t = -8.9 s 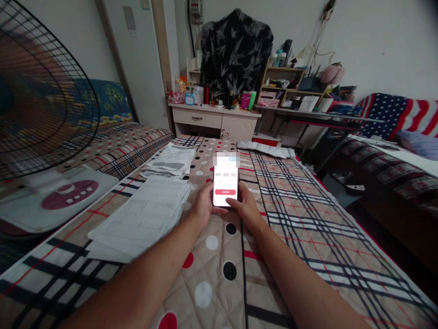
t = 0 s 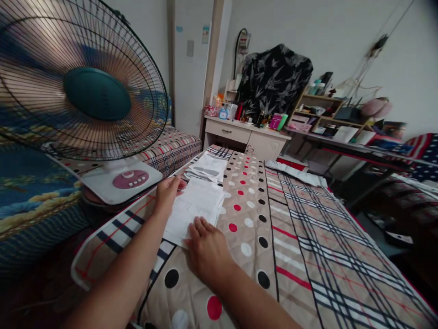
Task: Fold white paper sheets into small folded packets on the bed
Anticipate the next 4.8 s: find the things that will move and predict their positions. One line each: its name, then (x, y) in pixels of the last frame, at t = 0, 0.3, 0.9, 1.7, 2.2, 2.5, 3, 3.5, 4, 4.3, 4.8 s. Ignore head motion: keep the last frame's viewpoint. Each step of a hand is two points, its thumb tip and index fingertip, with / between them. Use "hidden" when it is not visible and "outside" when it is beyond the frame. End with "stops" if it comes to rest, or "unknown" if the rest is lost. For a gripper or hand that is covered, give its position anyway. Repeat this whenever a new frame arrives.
large creased white paper sheet: (195, 208) (195, 208) (194, 208) (232, 186) (263, 227) (276, 229) (275, 230) (277, 227) (274, 226) (274, 228) (280, 221)
left hand: (183, 177)/(185, 184) (183, 178)/(184, 185) (173, 174)/(175, 180) (174, 175)/(177, 181) (240, 211)/(241, 215) (253, 240)/(260, 236) (246, 206)/(244, 196) (252, 205)/(247, 204) (253, 206)/(247, 214) (250, 202)/(245, 211) (253, 207)/(248, 205)
right hand: (187, 242)/(189, 226) (190, 241)/(190, 233) (201, 241)/(196, 238) (243, 207)/(245, 204) (286, 223)/(288, 216) (300, 226)/(301, 224) (300, 227)/(302, 224) (303, 225)/(304, 222) (300, 224)/(301, 222) (300, 223)/(301, 223) (307, 224)/(310, 222)

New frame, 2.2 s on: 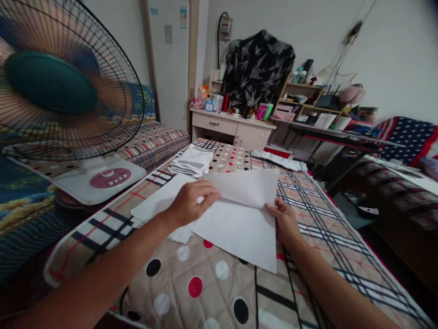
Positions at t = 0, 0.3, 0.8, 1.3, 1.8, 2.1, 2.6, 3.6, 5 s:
large creased white paper sheet: (241, 210) (255, 212) (254, 213) (256, 211) (252, 210) (252, 212) (258, 204) (244, 205) (224, 146)
left hand: (217, 197)/(219, 202) (235, 224)/(242, 220) (228, 194)/(227, 185) (233, 192)/(230, 192) (233, 193)/(229, 201) (231, 189)/(227, 198) (234, 193)/(231, 193) (220, 185)/(216, 175) (231, 200)/(235, 199)
right hand: (264, 205)/(267, 199) (278, 207)/(279, 206) (278, 208)/(280, 206) (280, 206)/(282, 203) (278, 205)/(279, 203) (277, 205)/(279, 204) (284, 204)/(287, 203) (268, 211)/(266, 205) (232, 155)/(233, 156)

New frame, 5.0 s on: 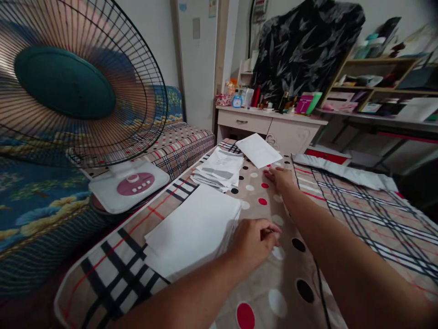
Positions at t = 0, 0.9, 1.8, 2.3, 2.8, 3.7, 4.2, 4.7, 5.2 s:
large creased white paper sheet: (259, 150) (250, 154) stops
small printed white paper sheet: (194, 226) (194, 226) (200, 241) (188, 263) (188, 263) (196, 237) (212, 245) outside (312, 295)
left hand: (276, 235)/(281, 233) (218, 190)/(218, 188) (172, 178)/(174, 177) (183, 182)/(186, 180) (190, 185)/(192, 182) (181, 182)/(184, 180) (185, 183)/(188, 180) (286, 214)/(280, 212) (287, 255)/(273, 213)
right hand: (271, 162)/(270, 163) (266, 293)/(262, 289) (194, 304)/(201, 297) outside unknown

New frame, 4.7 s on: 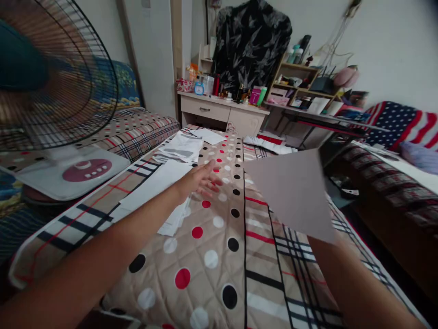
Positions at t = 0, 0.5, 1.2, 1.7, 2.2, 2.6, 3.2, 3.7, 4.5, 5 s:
small printed white paper sheet: (291, 192) (238, 212) (242, 194) (243, 210) (241, 225) (241, 216) (237, 223) (237, 225) (248, 182) (244, 194)
left hand: (216, 162)/(221, 168) (226, 195)/(221, 174) (224, 186)/(220, 182) (228, 196)/(225, 191) (224, 206)/(227, 205) (224, 198)/(226, 199) (214, 198)/(223, 204) (216, 202)/(224, 207) (241, 181)/(234, 179) (235, 188)/(231, 175)
right hand: (277, 178)/(274, 177) (270, 199)/(267, 187) (263, 203)/(266, 191) (261, 205)/(262, 199) (258, 214)/(258, 216) (259, 209)/(255, 209) (263, 212)/(252, 217) (249, 215)/(250, 209) (250, 188)/(248, 190) (257, 191)/(258, 195)

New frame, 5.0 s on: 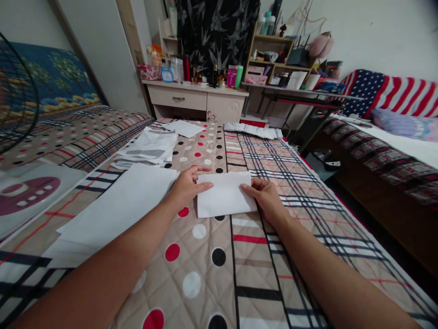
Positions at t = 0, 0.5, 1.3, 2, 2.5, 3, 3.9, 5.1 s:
left hand: (215, 186)/(211, 171) (216, 183)/(209, 171) (219, 190)/(217, 175) (216, 182)/(213, 181) (212, 175)/(210, 175) (209, 174)/(210, 173) (208, 172)/(207, 174) (211, 176)/(206, 164)
right hand: (241, 186)/(243, 189) (240, 185)/(242, 191) (247, 179)/(250, 191) (243, 183)/(251, 172) (248, 180)/(252, 182) (250, 179)/(255, 173) (247, 180)/(252, 181) (250, 179)/(252, 182)

